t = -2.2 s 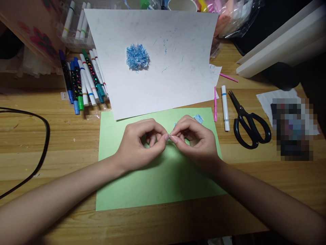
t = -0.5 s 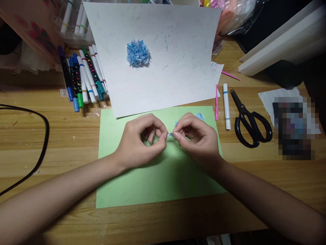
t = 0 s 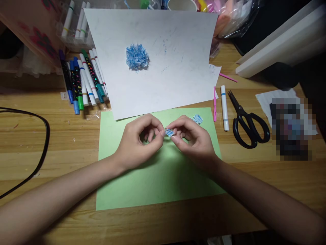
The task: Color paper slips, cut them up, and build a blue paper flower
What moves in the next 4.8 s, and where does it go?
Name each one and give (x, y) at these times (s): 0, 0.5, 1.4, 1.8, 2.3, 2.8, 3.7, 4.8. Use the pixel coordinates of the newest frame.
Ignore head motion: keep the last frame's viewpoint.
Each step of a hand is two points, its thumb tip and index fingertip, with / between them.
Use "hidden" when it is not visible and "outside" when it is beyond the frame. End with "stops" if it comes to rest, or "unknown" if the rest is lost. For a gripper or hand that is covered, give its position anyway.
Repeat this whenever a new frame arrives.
small blue-striped paper slip: (170, 133) (168, 131) (171, 134) (170, 134) (170, 134) (171, 134) (170, 133) (164, 122)
left hand: (164, 134)/(163, 136) (164, 131)/(161, 134) (169, 133)/(165, 133) (170, 133)/(168, 133) (169, 134)/(168, 135) (168, 133)/(170, 133) (164, 134)/(164, 139) (157, 130)/(162, 123)
right hand: (169, 137)/(168, 131) (171, 134)/(171, 135) (173, 134)/(174, 139) (170, 136)/(173, 137) (170, 137)/(172, 136) (172, 136)/(175, 136) (173, 131)/(174, 136) (205, 118)/(201, 120)

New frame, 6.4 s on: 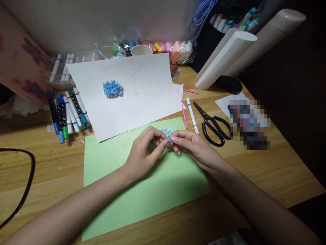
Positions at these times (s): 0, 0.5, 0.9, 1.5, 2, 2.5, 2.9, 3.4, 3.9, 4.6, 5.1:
white paper sheet: (129, 94) (129, 94) (129, 94) (129, 94) (129, 94) (129, 94) (131, 99) (134, 101) (123, 129) (124, 163) (128, 160)
blue paper flower: (113, 89) (113, 89) (113, 89) (113, 89) (113, 89) (113, 89) (114, 94) (117, 91) (99, 107) (98, 154) (99, 153)
pink plastic craft tool: (184, 114) (184, 114) (184, 114) (184, 114) (184, 114) (178, 111) (174, 93) (177, 94) (201, 99) (122, 158) (119, 159)
small blue-striped paper slip: (170, 139) (168, 141) (164, 140) (164, 138) (167, 137) (123, 115) (97, 104) (103, 96) (48, 132) (86, 172) (108, 173)
small blue-striped paper slip: hidden hidden (173, 136) (179, 130) (169, 136) (164, 138) (164, 138) (164, 138) hidden hidden hidden
left hand: (167, 142)/(168, 142) (166, 141)/(165, 143) (163, 141)/(163, 143) (160, 139)/(160, 141) (164, 139)/(163, 140) (121, 118)/(121, 120) (97, 106)/(98, 110) (102, 96)/(100, 100) (35, 145)/(50, 139) (80, 177)/(84, 176) (103, 179)/(106, 179)
right hand: (169, 139)/(169, 144) (170, 143)/(170, 141) (175, 136)/(175, 139) (182, 128)/(182, 132) (169, 136)/(169, 139) (185, 116)/(184, 118) (178, 99)/(178, 102) (178, 99)/(178, 102) (199, 98)/(197, 101) (132, 159)/(132, 158) (126, 157)/(121, 160)

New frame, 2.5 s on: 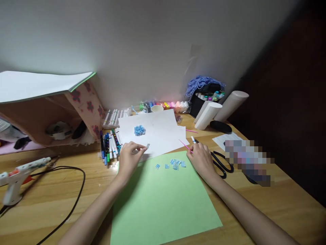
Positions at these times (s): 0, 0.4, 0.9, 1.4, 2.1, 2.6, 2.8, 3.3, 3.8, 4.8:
white paper sheet: (151, 133) (152, 136) (154, 138) (151, 155) (148, 182) stops
blue paper flower: (140, 130) (141, 132) (144, 131) (139, 141) (130, 173) stops
pink plastic craft tool: (185, 146) (181, 132) (183, 134) (197, 139) (148, 176) (145, 177) (146, 175) (147, 172) (143, 154) (144, 157)
small blue-striped paper slip: (148, 146) (133, 139) (138, 134) (125, 152) (122, 186) (136, 190) (136, 191) (135, 191) (124, 168) (124, 159)
left hand: (147, 148)/(146, 150) (133, 140)/(132, 142) (138, 135)/(136, 137) (123, 157)/(122, 156) (119, 189)/(120, 189) (132, 194)/(133, 195) (133, 195)/(133, 196) (132, 196)/(132, 197) (122, 168)/(121, 172) (120, 164)/(121, 164)
right hand: (191, 149)/(190, 151) (184, 137)/(184, 139) (184, 137)/(184, 139) (196, 138)/(196, 140) (154, 178)/(154, 178) (150, 177)/(146, 179) (148, 174)/(145, 176) (149, 171)/(148, 173) (145, 151)/(145, 154) (146, 153)/(147, 158)

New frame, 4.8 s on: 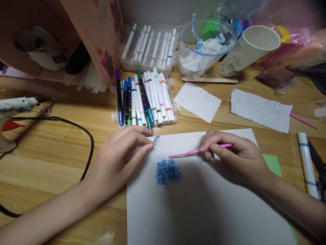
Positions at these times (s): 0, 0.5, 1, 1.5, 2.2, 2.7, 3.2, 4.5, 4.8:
pink plastic craft tool: (200, 150) (194, 159) (193, 160) (195, 169) (195, 153) (188, 152) (184, 150) (176, 145) (177, 147)
small blue-striped paper slip: (156, 140) (158, 159) (159, 161) (164, 168) (166, 168) (165, 168) hidden hidden hidden
left hand: (148, 147)/(150, 149) (148, 163)/(153, 163) (153, 164)/(154, 168) (157, 162)/(159, 166) (158, 165)/(155, 176) (158, 163)/(155, 171) (162, 145)/(151, 154) stops
right hand: (208, 144)/(203, 152) (200, 150)/(197, 162) (198, 155)/(195, 165) (206, 170)/(201, 179) (199, 140)/(201, 158) (187, 142)/(193, 157) (177, 139)/(186, 155) (169, 146)/(177, 149) (171, 148)/(179, 152)

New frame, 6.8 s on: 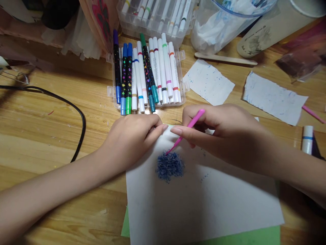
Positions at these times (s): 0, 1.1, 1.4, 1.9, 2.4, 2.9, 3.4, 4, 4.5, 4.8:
white paper sheet: (199, 182) (199, 182) (199, 182) (199, 182) (206, 178) (196, 174) (196, 174) (192, 180) (209, 182) (209, 188)
blue paper flower: (170, 166) (170, 166) (170, 166) (170, 166) (174, 163) (169, 165) (169, 165) (172, 164) (182, 147) (173, 143)
pink plastic craft tool: (185, 131) (178, 130) (184, 127) (221, 122) (253, 155) (278, 182) (299, 177) (314, 182) hidden outside
left hand: (163, 127)/(152, 136) (162, 126)/(153, 135) (164, 127)/(154, 135) (163, 128)/(154, 135) (182, 175)/(188, 164) (175, 157)/(188, 155) (142, 162)/(130, 139) (161, 176)/(146, 169) (172, 173)/(161, 181) (169, 166)/(155, 170)
right hand: (172, 128)/(192, 139) (166, 124)/(181, 139) (171, 119)/(190, 139) (207, 111)/(229, 140) unknown

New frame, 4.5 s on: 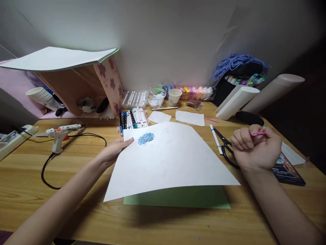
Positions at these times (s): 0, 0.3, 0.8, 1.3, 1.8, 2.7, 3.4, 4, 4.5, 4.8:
white paper sheet: (166, 157) (166, 159) (158, 176) (151, 171) (149, 173) stops
blue paper flower: (146, 139) (143, 138) (134, 147) (142, 143) (141, 143) (141, 143) (141, 143) (141, 143) (141, 143) (138, 146)
pink plastic craft tool: (257, 134) (229, 136) (217, 162) (183, 156) (158, 151) (156, 151) (154, 153) (155, 151) (165, 150) (175, 147)
left hand: (139, 141)/(137, 147) (138, 139)/(136, 146) (133, 133)/(126, 136) (143, 142)/(143, 138) (140, 150)/(138, 153) (138, 149)/(133, 156) (137, 150)/(133, 156) (137, 149)/(134, 156) (125, 137)/(126, 138) (123, 136)/(120, 139)
right hand: (257, 125)/(256, 138) (229, 129)/(234, 139) (213, 144)/(213, 164) unknown

